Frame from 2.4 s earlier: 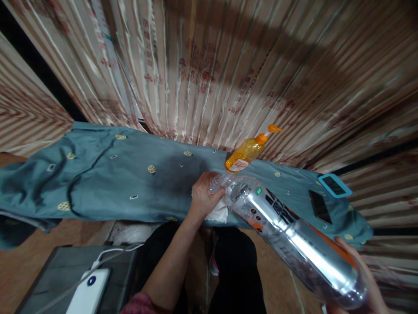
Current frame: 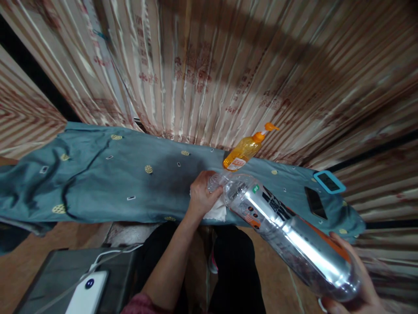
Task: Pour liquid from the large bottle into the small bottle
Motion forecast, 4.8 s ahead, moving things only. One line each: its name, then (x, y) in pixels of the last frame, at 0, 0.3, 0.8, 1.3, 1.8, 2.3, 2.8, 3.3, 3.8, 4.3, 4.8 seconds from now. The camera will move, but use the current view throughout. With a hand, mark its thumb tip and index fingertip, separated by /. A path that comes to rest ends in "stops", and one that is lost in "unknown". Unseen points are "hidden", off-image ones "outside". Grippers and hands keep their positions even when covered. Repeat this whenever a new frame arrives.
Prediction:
right hand: (320, 281)/(330, 239) (321, 284)/(331, 239) (321, 286)/(334, 240) (316, 287)/(330, 248) (311, 285)/(332, 248) (320, 275)/(330, 245) (320, 280)/(340, 240) (320, 283)/(342, 240) (320, 281)/(340, 239) stops

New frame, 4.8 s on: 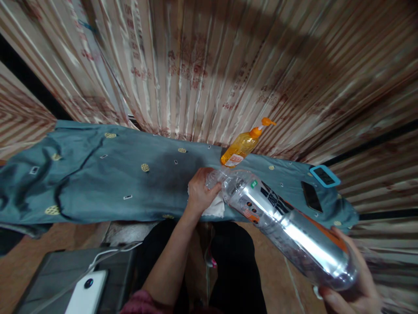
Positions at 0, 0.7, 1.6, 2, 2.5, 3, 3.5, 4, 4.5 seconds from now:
right hand: (318, 270)/(337, 231) (316, 269)/(337, 231) (314, 270)/(337, 232) (315, 273)/(337, 232) (316, 274)/(334, 232) (313, 276)/(331, 236) (314, 276)/(334, 233) (308, 277)/(332, 237) (315, 273)/(336, 232)

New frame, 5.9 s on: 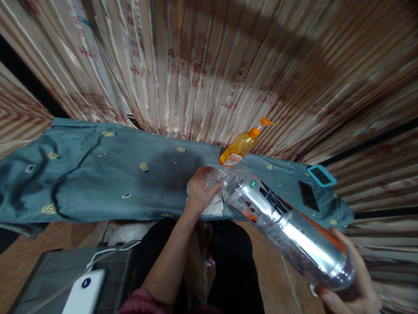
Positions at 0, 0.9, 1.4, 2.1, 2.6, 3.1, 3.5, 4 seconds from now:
right hand: (311, 271)/(334, 230) (307, 273)/(331, 235) (305, 277)/(332, 236) (309, 275)/(334, 235) (311, 277)/(333, 233) (306, 276)/(332, 234) (310, 276)/(337, 232) (312, 278)/(338, 231)

